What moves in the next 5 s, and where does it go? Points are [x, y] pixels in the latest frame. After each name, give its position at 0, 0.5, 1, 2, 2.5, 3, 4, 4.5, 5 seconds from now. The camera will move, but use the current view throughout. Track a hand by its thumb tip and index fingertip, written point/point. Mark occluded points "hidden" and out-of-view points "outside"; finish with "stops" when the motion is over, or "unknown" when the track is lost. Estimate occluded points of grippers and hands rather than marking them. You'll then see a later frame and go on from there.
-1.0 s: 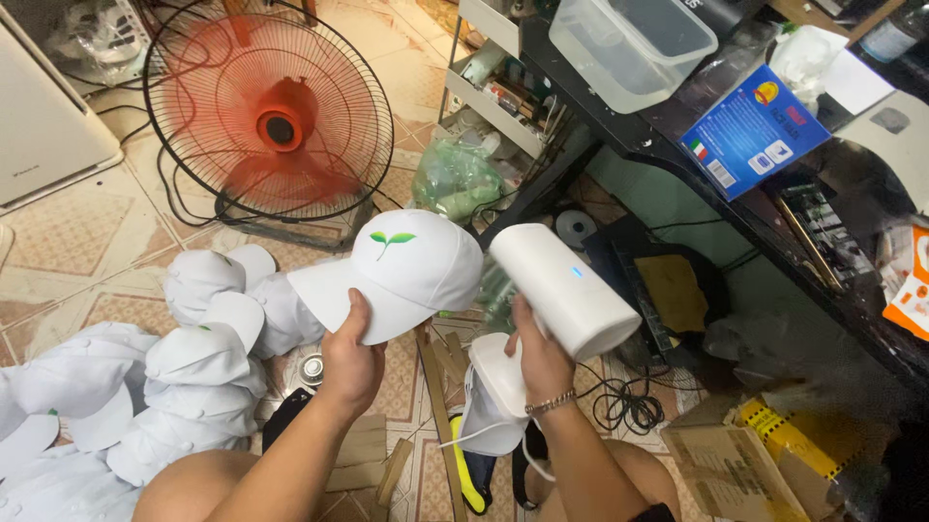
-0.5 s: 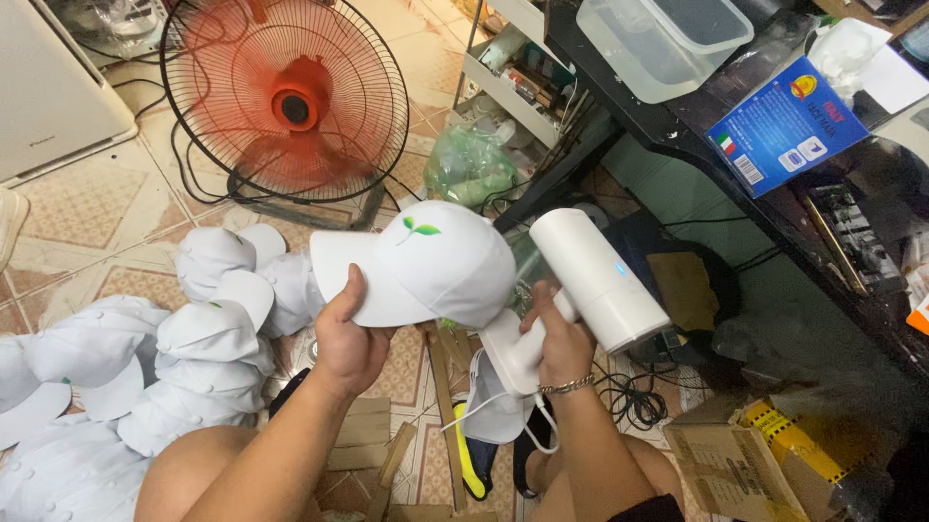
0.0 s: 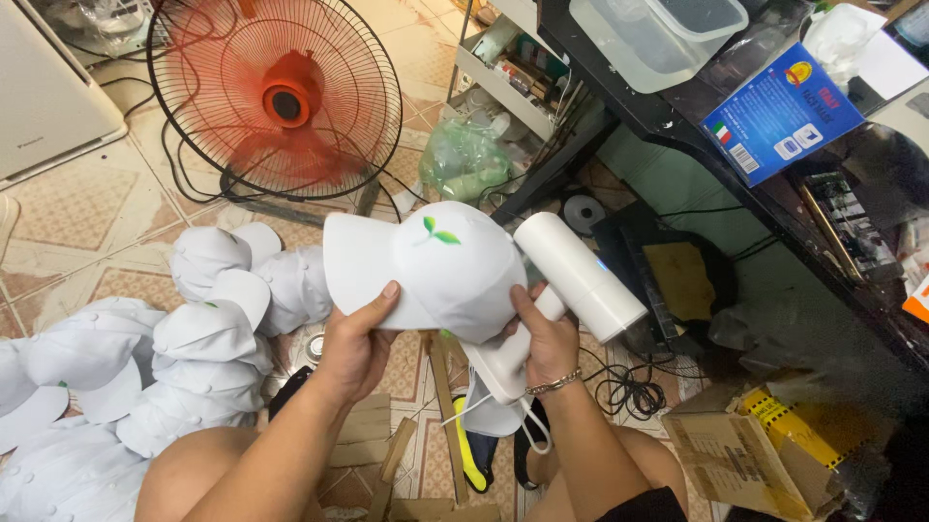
white cap with green sprout logo: [433, 268] [405, 248] [390, 245] [400, 243] [421, 265] [432, 301] [434, 309] [423, 295] [404, 274]
white handheld garment steamer: [570, 286] [560, 283] [507, 300] [517, 296] [550, 291] [521, 312] [526, 299] [542, 286] [547, 291]
left hand: [389, 284]/[399, 263] [385, 272]/[388, 265] [388, 279]/[402, 291] [398, 286]/[407, 285] [392, 304]/[394, 293] [411, 341]/[409, 330] [412, 347]/[410, 339] [396, 339]/[402, 321] [377, 321]/[378, 304]
right hand: [514, 292]/[532, 295] [521, 285]/[519, 292] [488, 335]/[492, 312] [496, 326]/[499, 308] [517, 315]/[523, 328] [505, 345]/[513, 306] [516, 337]/[519, 331] [527, 324]/[528, 324] [529, 332]/[528, 331]

